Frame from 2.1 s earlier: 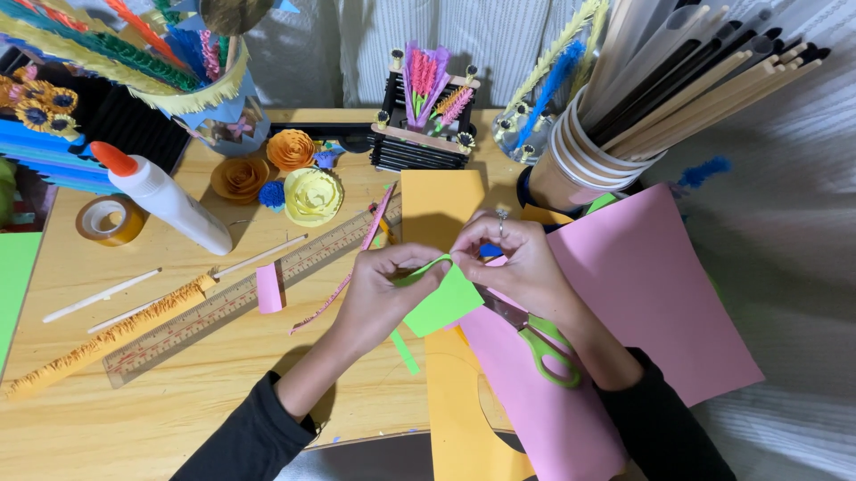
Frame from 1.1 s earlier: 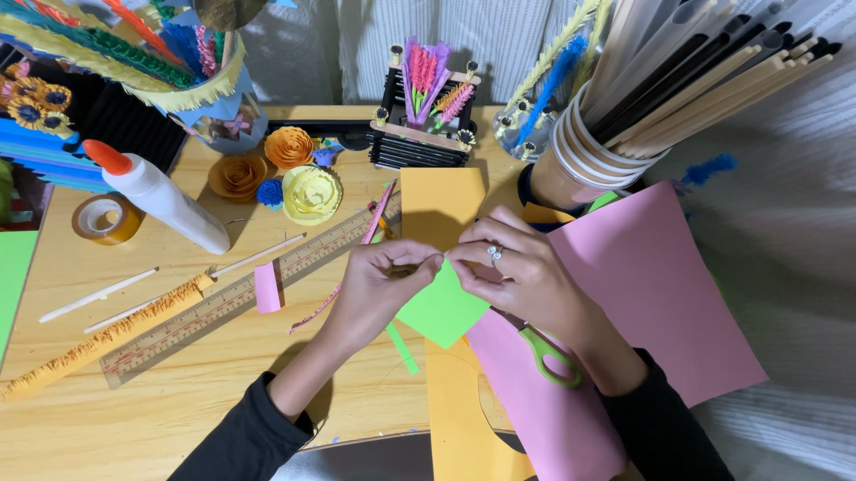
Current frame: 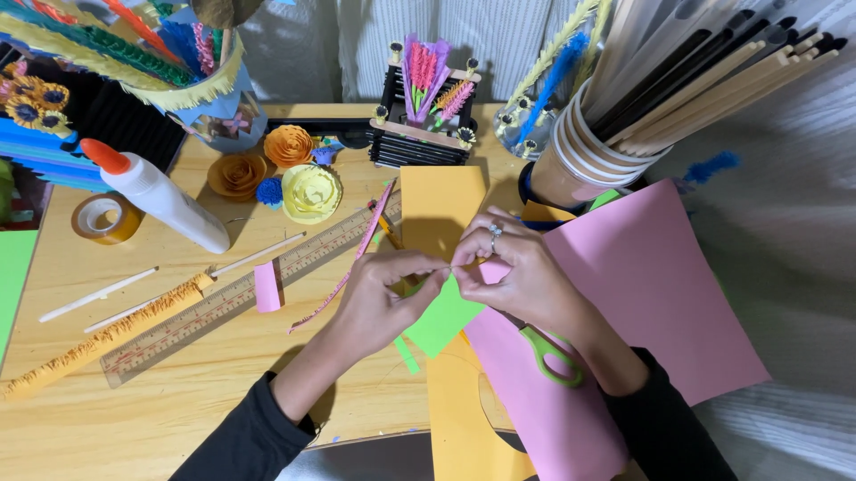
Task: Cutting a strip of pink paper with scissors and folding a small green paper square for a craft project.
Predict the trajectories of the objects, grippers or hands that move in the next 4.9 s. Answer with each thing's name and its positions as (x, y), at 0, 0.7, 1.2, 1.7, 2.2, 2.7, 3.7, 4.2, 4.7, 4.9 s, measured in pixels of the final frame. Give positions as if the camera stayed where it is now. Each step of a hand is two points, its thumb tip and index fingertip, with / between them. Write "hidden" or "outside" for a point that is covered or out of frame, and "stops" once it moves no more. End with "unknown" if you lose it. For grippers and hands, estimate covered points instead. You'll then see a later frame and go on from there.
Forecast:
right hand: (455, 272)/(458, 270) (454, 257)/(470, 277) (454, 264)/(451, 263) (457, 273)/(458, 268) (461, 254)/(468, 272) (456, 262)/(455, 254) (456, 269)/(459, 270) (457, 260)/(457, 268) stops

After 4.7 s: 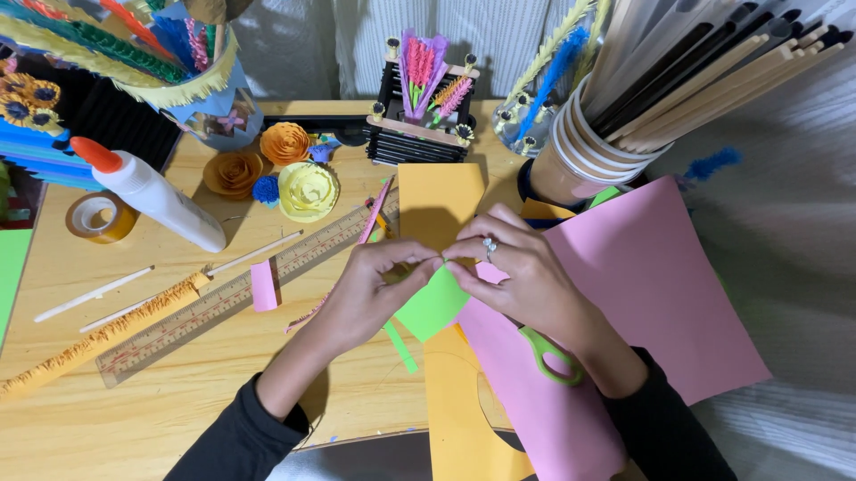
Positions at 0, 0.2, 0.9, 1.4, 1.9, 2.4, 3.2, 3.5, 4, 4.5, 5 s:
left hand: (437, 261)/(453, 269) (436, 263)/(453, 262) (437, 263)/(453, 264) (432, 260)/(447, 267) (434, 266)/(444, 262) (436, 266)/(446, 271) (440, 280)/(448, 279) (441, 283)/(451, 281) (437, 265)/(443, 281) stops
right hand: (450, 259)/(449, 260) (453, 261)/(452, 261) (455, 259)/(457, 265) (458, 250)/(465, 272) (450, 255)/(457, 265) (447, 257)/(462, 277) (457, 278)/(449, 275) (452, 287)/(449, 280) (454, 272)/(450, 268) (448, 261)/(451, 274) (453, 267)/(447, 265)

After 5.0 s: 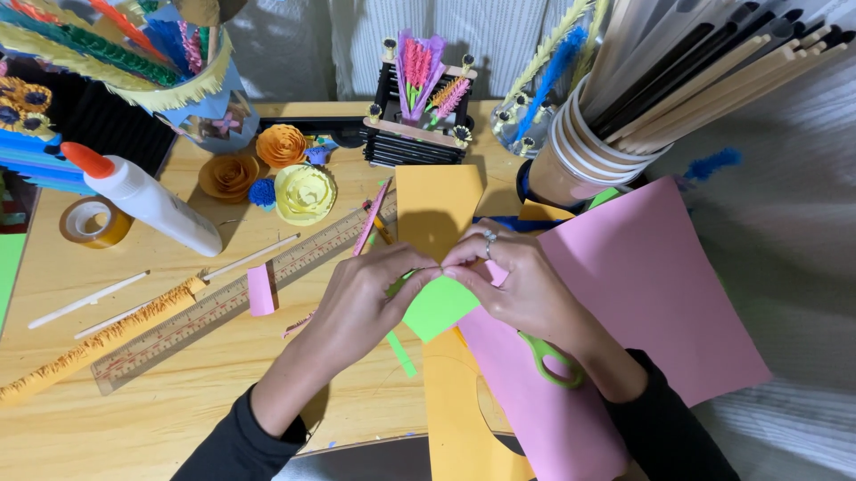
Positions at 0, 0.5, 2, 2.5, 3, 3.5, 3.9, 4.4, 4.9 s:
right hand: (450, 270)/(445, 268) (451, 263)/(446, 267) (451, 259)/(454, 279) (444, 267)/(441, 272) (451, 269)/(438, 272) (447, 269)/(439, 265) (464, 258)/(449, 263) (452, 269)/(446, 273) (451, 264)/(447, 268)

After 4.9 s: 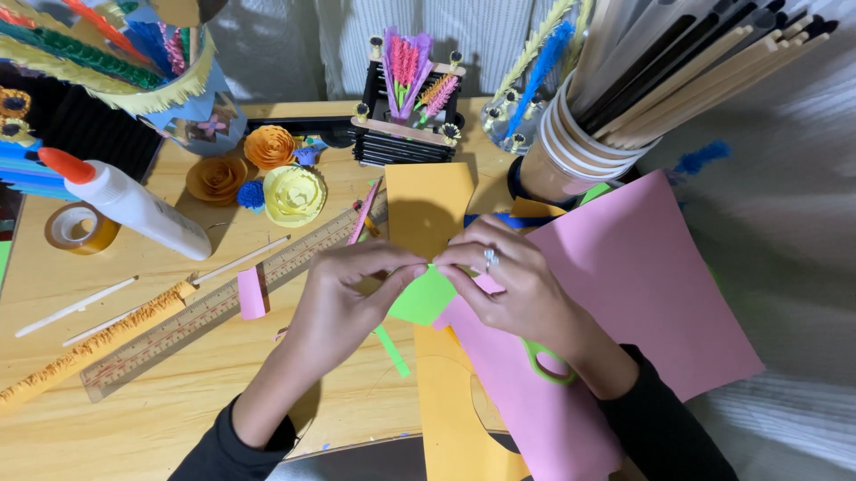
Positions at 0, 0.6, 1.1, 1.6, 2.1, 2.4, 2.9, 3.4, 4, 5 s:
small green paper square: (423, 295) (418, 295) (416, 311) (427, 300) (429, 306) (427, 307) (424, 297) (414, 299) (425, 295) (420, 309)
left hand: (420, 269)/(430, 269) (421, 279)/(437, 278) (424, 274)/(430, 281) (422, 274)/(431, 272) (422, 276)/(439, 282) (425, 274)/(441, 280) (426, 270)/(434, 282) (421, 274)/(428, 284) (419, 271)/(433, 271) (424, 270)/(430, 288)
right hand: (443, 263)/(439, 267) (440, 266)/(441, 276) (439, 261)/(442, 276) (443, 266)/(434, 271) (453, 264)/(441, 276) (446, 274)/(438, 276) (442, 275)/(435, 276) (439, 267)/(446, 287) (442, 273)/(433, 271) (439, 268)/(438, 278)

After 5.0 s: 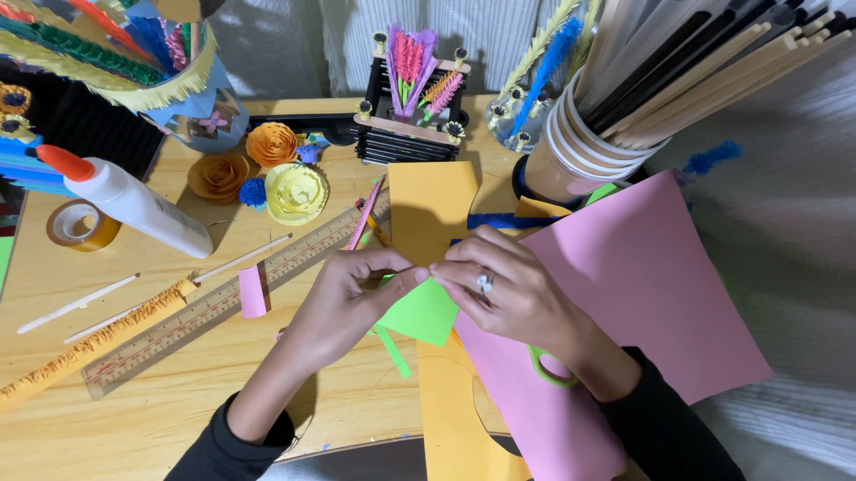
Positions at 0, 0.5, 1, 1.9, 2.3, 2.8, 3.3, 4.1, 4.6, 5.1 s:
small green paper square: (421, 310) (418, 314) (427, 296) (424, 296) (424, 302) (423, 287) (420, 299) (420, 296) (418, 307) (412, 300)
left hand: (425, 271)/(431, 289) (418, 279)/(418, 290) (421, 279)/(431, 284) (421, 271)/(425, 276) (422, 273)/(426, 272) (416, 264)/(431, 264) (423, 274)/(440, 273) (429, 273)/(440, 274) (420, 275)/(419, 284) (417, 279)/(419, 280)

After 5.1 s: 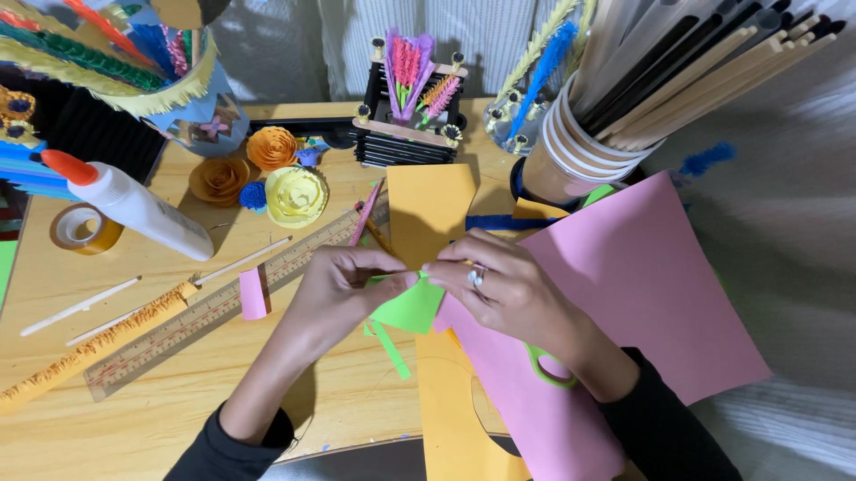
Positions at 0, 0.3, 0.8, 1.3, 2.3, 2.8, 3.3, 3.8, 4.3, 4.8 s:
small green paper square: (411, 301) (421, 293) (424, 293) (418, 310) (428, 283) (426, 291) stops
left hand: (415, 280)/(418, 281) (418, 279)/(431, 277) (425, 280)/(432, 291) (420, 279)/(420, 289) (426, 278)/(429, 284) (425, 275)/(431, 285) (426, 273)/(426, 285) (424, 274)/(430, 284) (421, 276)/(431, 282) (423, 272)/(414, 290)
right hand: (440, 269)/(425, 273) (445, 272)/(435, 274) (443, 274)/(437, 279) (437, 273)/(442, 286) (443, 270)/(437, 276) (442, 272)/(431, 277) (440, 273)/(429, 275) (441, 273)/(434, 278) (442, 272)/(434, 277) (445, 266)/(433, 268)

